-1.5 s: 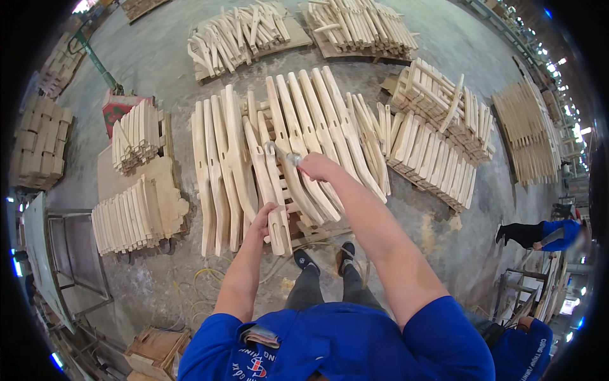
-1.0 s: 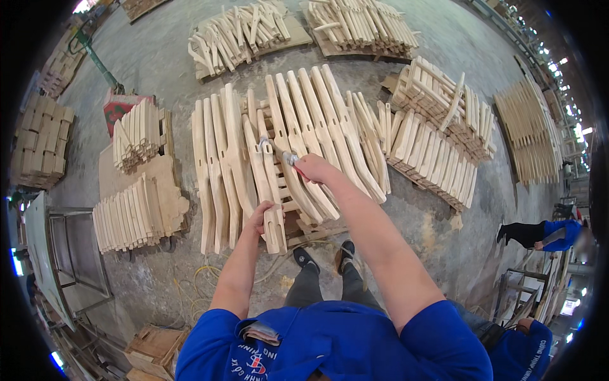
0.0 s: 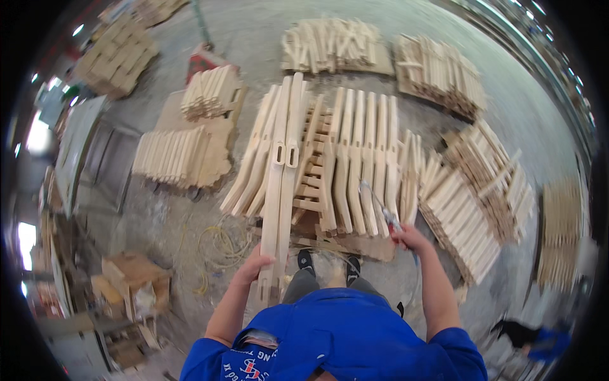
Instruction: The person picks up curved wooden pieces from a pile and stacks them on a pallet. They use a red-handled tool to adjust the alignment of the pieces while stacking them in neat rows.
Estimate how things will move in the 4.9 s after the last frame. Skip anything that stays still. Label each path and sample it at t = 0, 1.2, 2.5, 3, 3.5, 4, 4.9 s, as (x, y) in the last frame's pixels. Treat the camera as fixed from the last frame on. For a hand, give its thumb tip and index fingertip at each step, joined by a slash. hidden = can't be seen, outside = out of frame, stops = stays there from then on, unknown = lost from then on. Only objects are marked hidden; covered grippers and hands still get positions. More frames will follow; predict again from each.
red-handled glue gun: (388, 217) hidden (359, 247) (348, 226) (339, 196) (332, 184) (307, 273)
curved wooden piece: hidden hidden (289, 158) (288, 151) (300, 162) (273, 171) outside
left hand: (273, 261)/(284, 248) outside (289, 212)/(273, 208) (276, 203)/(264, 191) (289, 226)/(289, 223) (288, 248)/(287, 243) outside
right hand: (393, 233)/(394, 233) (290, 277)/(288, 276) (364, 265)/(359, 258) (352, 247)/(349, 237) (347, 215)/(343, 207) (349, 201)/(345, 197) (312, 278)/(311, 277)

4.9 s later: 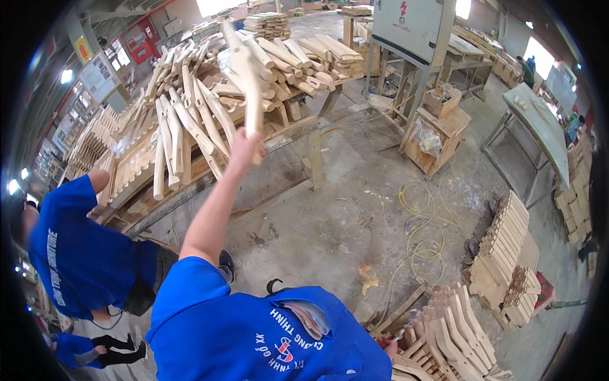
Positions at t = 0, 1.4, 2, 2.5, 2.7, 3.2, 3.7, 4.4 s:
red-handled glue gun: (395, 337) (376, 378) (391, 380) outside outside outside outside outside
pair of curved wooden pieces: hidden (440, 355) (439, 367) (450, 374) (455, 373) (457, 374) (457, 373) (489, 335)
left hand: (260, 133)/(257, 132) (435, 317)/(433, 314) (416, 346)/(424, 343) (440, 363)/(429, 366) (448, 365)/(437, 369) (451, 365)/(441, 369) (450, 363)/(440, 366) (474, 336)/(468, 340)
right hand: (389, 338)/(389, 336) outside/(372, 375) (384, 380)/(387, 377) outside outside outside outside outside

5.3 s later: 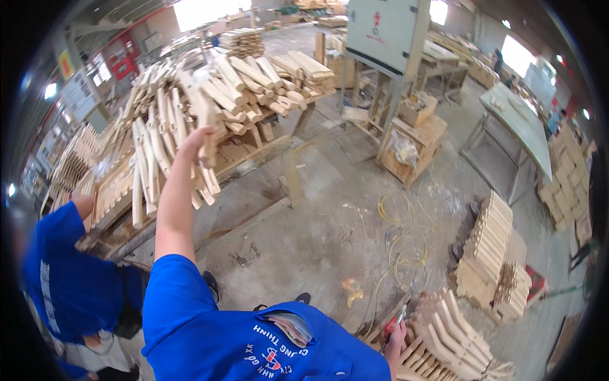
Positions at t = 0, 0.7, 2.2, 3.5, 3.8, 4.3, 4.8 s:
red-handled glue gun: (400, 316) outside (435, 372) (431, 372) (431, 371) (432, 373) (425, 373)
left hand: (215, 131)/(215, 137) (378, 300)/(383, 291) (421, 322)/(420, 319) (409, 305)/(406, 301) (405, 309)/(401, 307) (414, 316)/(410, 312) (433, 312)/(429, 311)
right hand: (392, 323)/(395, 316) outside (437, 379)/(435, 377) (434, 377)/(433, 376) (433, 378)/(432, 376) (434, 380)/(433, 378) (429, 379)/(428, 376)

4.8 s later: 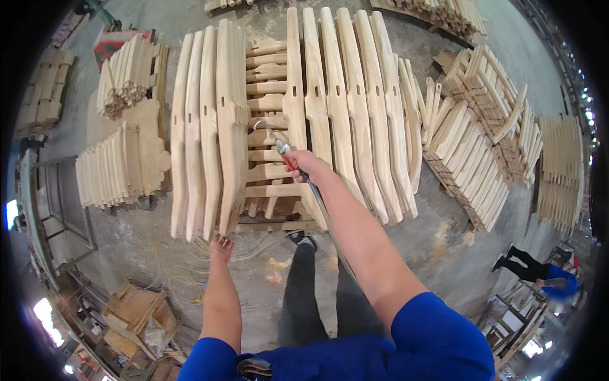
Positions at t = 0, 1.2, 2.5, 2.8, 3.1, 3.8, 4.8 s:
red-handled glue gun: (283, 148) (284, 156) (345, 127) stops
bundle of curved wooden pieces: (232, 122) (233, 116) (241, 121) (235, 141) (254, 184) outside outside
left hand: (217, 230)/(220, 228) (242, 203)/(223, 188) (250, 171)/(224, 150) (241, 186)/(215, 162) (258, 246)/(231, 211) outside outside
right hand: (287, 151)/(285, 159) (294, 160)/(293, 169) (260, 146)/(258, 156) (253, 157)/(246, 166) (277, 219)/(272, 214) outside outside

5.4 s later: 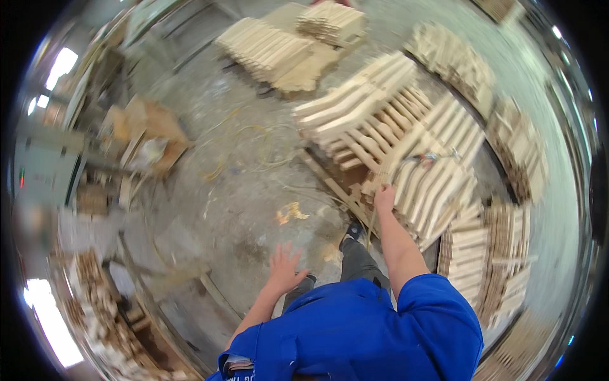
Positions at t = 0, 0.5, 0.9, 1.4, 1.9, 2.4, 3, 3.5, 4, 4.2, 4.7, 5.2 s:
red-handled glue gun: (428, 159) (428, 159) (433, 175) (383, 139) (382, 134) (388, 137) (388, 133) (390, 131) (391, 136) (391, 135) (386, 132) (384, 132)
left hand: (302, 273)/(296, 251) (307, 255)/(301, 241) (307, 219)/(302, 209) (341, 131)/(351, 118) (336, 134)/(347, 119) (279, 201)/(270, 197) (281, 196)/(277, 195) (287, 193)/(283, 193) stops
right hand: (376, 188)/(379, 187) (420, 161)/(432, 172) (427, 171)/(430, 172) (387, 145)/(379, 148) (387, 139)/(379, 144) (388, 139)/(382, 143) (390, 133)/(384, 139) (392, 136)/(387, 139) (391, 139)/(386, 146) (393, 137)/(388, 142) stops

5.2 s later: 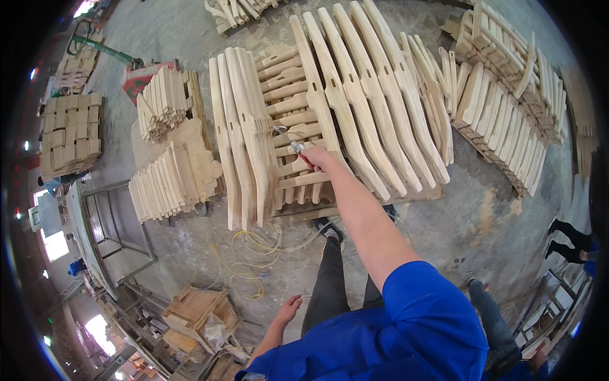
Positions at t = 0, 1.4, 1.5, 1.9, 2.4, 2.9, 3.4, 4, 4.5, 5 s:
red-handled glue gun: (297, 148) (305, 152) (311, 154) (309, 152) (319, 134) (318, 121) (318, 121) (318, 121) hidden hidden
bundle of curved wooden pieces: (257, 130) (257, 130) (257, 130) (257, 130) (264, 128) (259, 130) (282, 186) outside outside outside
left hand: (303, 297)/(302, 292) (268, 228)/(260, 223) (270, 220)/(260, 213) (270, 206)/(254, 192) (272, 193)/(252, 177) (275, 180)/(255, 161) (319, 267)/(285, 242) outside outside outside
right hand: (304, 147)/(307, 160) (311, 157)/(310, 168) (316, 159)/(313, 169) (313, 158)/(310, 169) (307, 145)/(318, 132) (279, 147)/(278, 158) (325, 222)/(323, 218) outside outside outside

